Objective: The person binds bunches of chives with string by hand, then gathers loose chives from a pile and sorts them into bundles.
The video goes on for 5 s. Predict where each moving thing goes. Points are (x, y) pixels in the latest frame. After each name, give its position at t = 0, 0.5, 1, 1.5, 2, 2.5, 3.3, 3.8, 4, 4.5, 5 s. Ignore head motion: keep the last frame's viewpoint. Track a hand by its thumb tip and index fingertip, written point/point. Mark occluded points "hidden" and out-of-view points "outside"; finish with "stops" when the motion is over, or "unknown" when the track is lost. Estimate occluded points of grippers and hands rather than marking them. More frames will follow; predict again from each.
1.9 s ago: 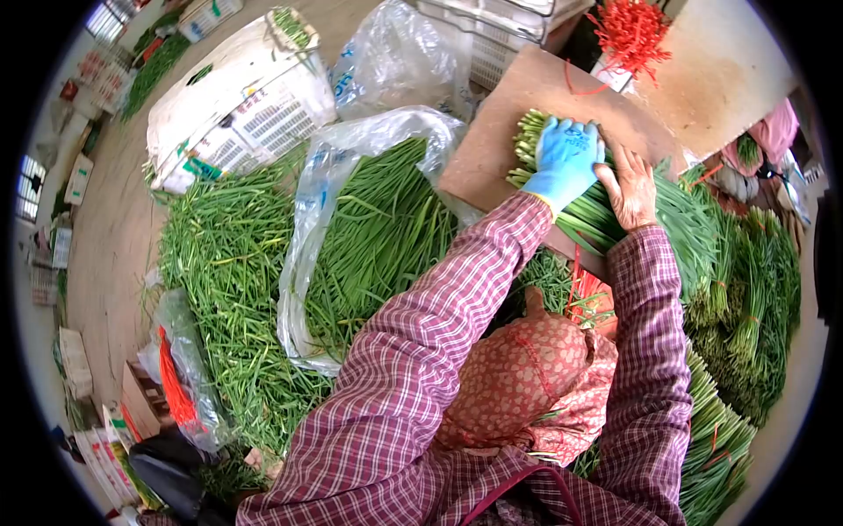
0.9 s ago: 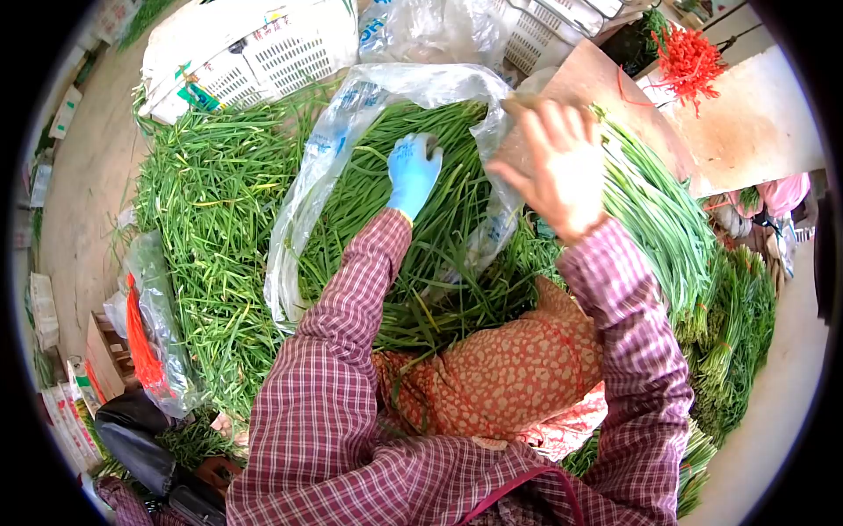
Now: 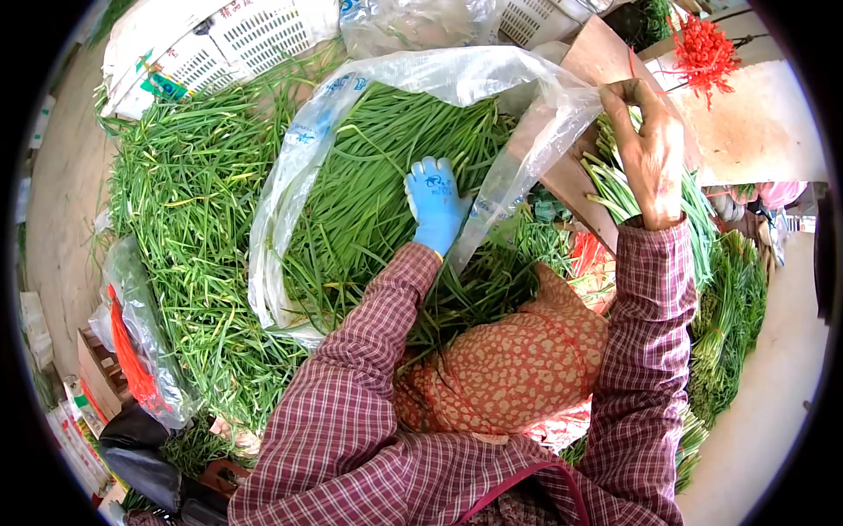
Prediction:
large clear plastic bag with blue print: (408, 151) (405, 159) (405, 156) (411, 154) (435, 142) (479, 125) (478, 124) (459, 129) (389, 290) stops
bunch of green chives: hidden (401, 223) (396, 216) (398, 209) (432, 169) (449, 176) (457, 166) (371, 175) (341, 193) (362, 190) (362, 213)
left hand: (456, 189)/(445, 170) (394, 180)/(394, 169) (391, 179)/(405, 163) (404, 165)/(399, 154) (445, 98)/(436, 91) (483, 115)/(468, 89) (490, 128)/(471, 102) (353, 127)/(347, 99) (296, 147)/(304, 139) (334, 154)/(318, 113) (363, 167)/(361, 134)
right hand: (610, 95)/(614, 93) (623, 102)/(624, 103) (616, 97)/(617, 99) (616, 95)/(615, 93) (616, 62)/(619, 62) (615, 56)/(619, 70) (617, 63)/(620, 62) (595, 75)/(609, 67) (473, 131)/(512, 90) (347, 159)/(380, 106) (338, 200)/(387, 111)

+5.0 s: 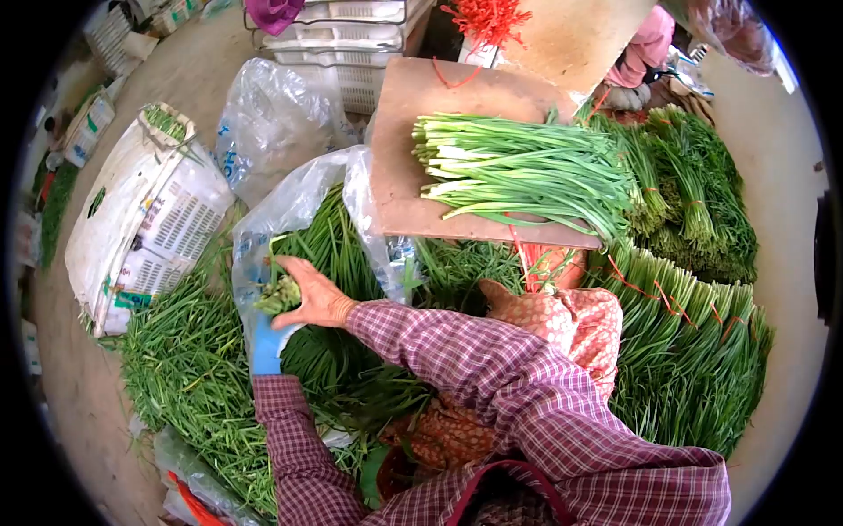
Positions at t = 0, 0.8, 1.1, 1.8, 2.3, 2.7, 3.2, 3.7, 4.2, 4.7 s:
bunch of green chives: (303, 329) (315, 272) (388, 305) (414, 429) (401, 416) (345, 399) (328, 389) (311, 394) (319, 397) (300, 411)
left hand: (288, 298)/(278, 275) (318, 359)/(268, 305) (150, 415)/(140, 338) (392, 449)/(417, 384) (371, 421)/(424, 381) (288, 392)/(312, 347) (276, 420)/(297, 355) (348, 421)/(337, 387) (366, 442)/(345, 405) (338, 459)/(335, 433)
right hand: (275, 330)/(274, 255) (333, 82)/(324, 49) (375, 142)/(367, 95) (399, 415)/(368, 315) (323, 390)/(292, 286) (368, 451)/(360, 334) (371, 426)/(370, 341) (395, 444)/(372, 384) (340, 319)/(332, 306) (483, 247)/(493, 239)

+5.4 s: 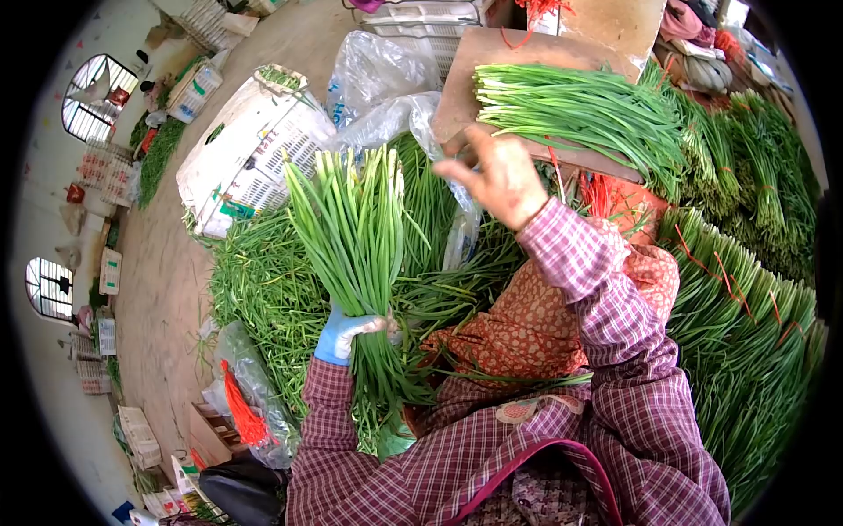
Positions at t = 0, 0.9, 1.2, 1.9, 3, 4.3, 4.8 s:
bunch of green chives: (358, 270) (359, 268) (350, 279) (351, 285) (338, 289) (355, 276) (370, 275)
left hand: (379, 319)/(384, 304) (378, 321)/(385, 309) (362, 335)/(374, 324) (355, 348)/(375, 331) (334, 352)/(378, 298) (349, 343)/(393, 285) (374, 346)/(393, 324)
right hand: (440, 166)/(461, 153) (403, 224)/(412, 212) (491, 166)/(493, 155) (458, 177)/(459, 132) (472, 170)/(464, 167) (465, 184)/(461, 149) (452, 189)/(453, 174)

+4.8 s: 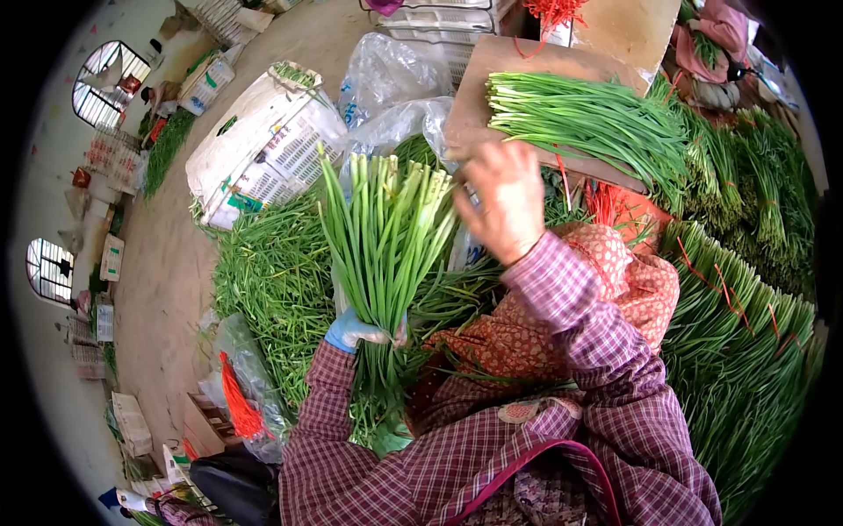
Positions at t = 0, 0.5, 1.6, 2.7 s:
bunch of green chives: (379, 270) (384, 272) (379, 241) (359, 238)
left hand: (379, 340)/(399, 319) (396, 334)/(400, 295) (373, 285)/(342, 241) (319, 272)/(314, 216)
right hand: (465, 189)/(466, 175) (442, 209)/(456, 189) (503, 185)/(511, 181) (539, 184)/(543, 174)

